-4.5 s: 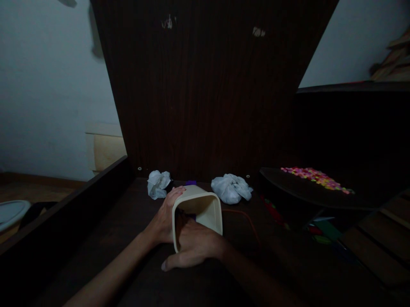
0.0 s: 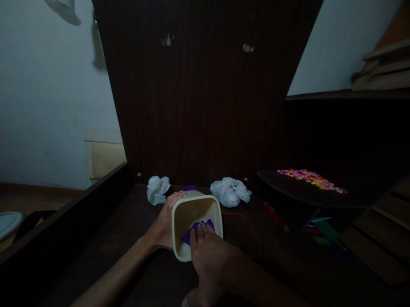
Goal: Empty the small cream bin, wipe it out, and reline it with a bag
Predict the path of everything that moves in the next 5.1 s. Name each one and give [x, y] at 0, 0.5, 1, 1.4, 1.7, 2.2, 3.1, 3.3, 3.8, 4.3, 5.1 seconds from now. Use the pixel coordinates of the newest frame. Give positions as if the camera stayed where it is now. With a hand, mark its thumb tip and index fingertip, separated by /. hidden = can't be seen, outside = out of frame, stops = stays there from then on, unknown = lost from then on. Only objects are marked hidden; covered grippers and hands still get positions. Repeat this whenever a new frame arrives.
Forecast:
purple cloth: [197, 229] [193, 222] [194, 238] [199, 222] [192, 219] [188, 239] [190, 231] [191, 243] [193, 220] [190, 242] [192, 225]
left hand: [189, 254]/[183, 198] [191, 251]/[184, 198] [191, 241]/[186, 195] [192, 251]/[187, 198] [192, 250]/[186, 198] [190, 245]/[185, 197] [190, 248]/[186, 199] [190, 249]/[186, 198] [192, 251]/[187, 200] [190, 247]/[186, 199] [191, 245]/[187, 199]
right hand: [193, 248]/[190, 232] [171, 287]/[178, 243] [172, 289]/[183, 244] [172, 294]/[186, 239] [166, 291]/[176, 236] outside/[174, 242] outside/[172, 236] outside/[181, 246] [164, 297]/[177, 240] outside/[180, 245] outside/[169, 237]

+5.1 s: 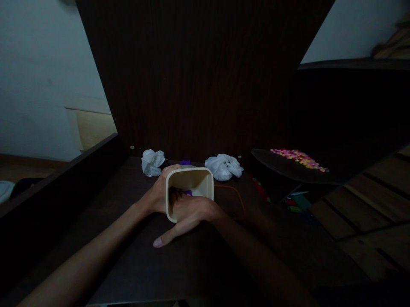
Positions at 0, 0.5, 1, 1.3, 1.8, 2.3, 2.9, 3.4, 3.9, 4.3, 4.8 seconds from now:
purple cloth: [185, 194] [193, 202] [184, 193] [182, 209] [187, 193] [185, 207] [187, 202] [177, 198] [178, 207] [194, 199] [183, 190]
left hand: [184, 210]/[181, 171] [184, 212]/[182, 171] [184, 211]/[181, 172] [183, 212]/[181, 171] [186, 215]/[184, 172] [184, 211]/[183, 171] [183, 207]/[180, 163] [184, 197]/[180, 171] [185, 207]/[181, 172] [186, 214]/[184, 174] [184, 216]/[181, 176]
right hand: [156, 253]/[164, 203] [172, 269]/[180, 210] [160, 259]/[165, 204] [180, 235]/[174, 213] [171, 256]/[177, 205] [184, 281]/[174, 209] [193, 221]/[180, 202] [173, 206]/[169, 194] [164, 262]/[172, 210] [173, 261]/[187, 198] [164, 243]/[175, 215]

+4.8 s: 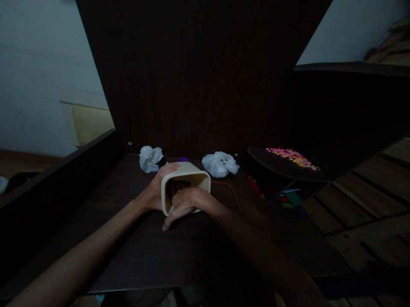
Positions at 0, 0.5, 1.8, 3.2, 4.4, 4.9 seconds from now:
purple cloth: [180, 186] [178, 205] [190, 196] [170, 190] [170, 200] [171, 199]
right hand: [161, 235]/[172, 210] [171, 282]/[174, 205] [166, 261]/[182, 197] [170, 205]/[173, 209] [179, 213]/[175, 212] unknown

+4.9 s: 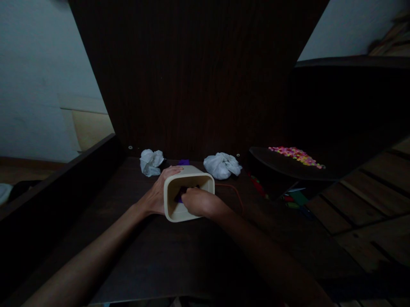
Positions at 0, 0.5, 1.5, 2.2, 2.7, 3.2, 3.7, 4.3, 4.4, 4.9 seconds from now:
small cream bin: [188, 194] [187, 193] [192, 177] [186, 181] [185, 186] [185, 186] [190, 190] stops
purple cloth: [173, 204] [174, 203] [178, 193] [170, 191] [171, 206] [176, 209] [180, 202] [183, 196] [184, 195] [185, 207]
left hand: [182, 216]/[182, 174] [181, 212]/[181, 173] [179, 194]/[174, 163] [178, 190]/[170, 167] [182, 197]/[173, 167] [183, 204]/[175, 167] [187, 210]/[179, 171] [185, 209]/[177, 172] [183, 206]/[176, 171] [184, 211]/[178, 171]

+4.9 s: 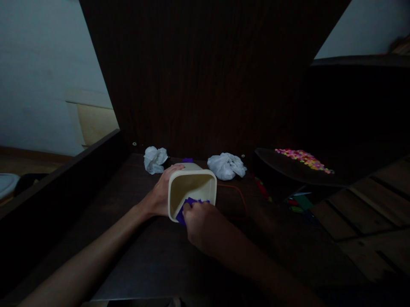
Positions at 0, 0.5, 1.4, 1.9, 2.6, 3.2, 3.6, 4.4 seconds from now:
purple cloth: [188, 207] [187, 205] [185, 201] [187, 203] [190, 204] [190, 190] [173, 203] [189, 207]
right hand: [188, 221]/[186, 221] [179, 199]/[177, 201] [188, 207]/[187, 211] [178, 203]/[177, 206] [185, 222]/[186, 228] [179, 202]/[178, 206] [183, 218]/[177, 216] [188, 219]/[182, 206]

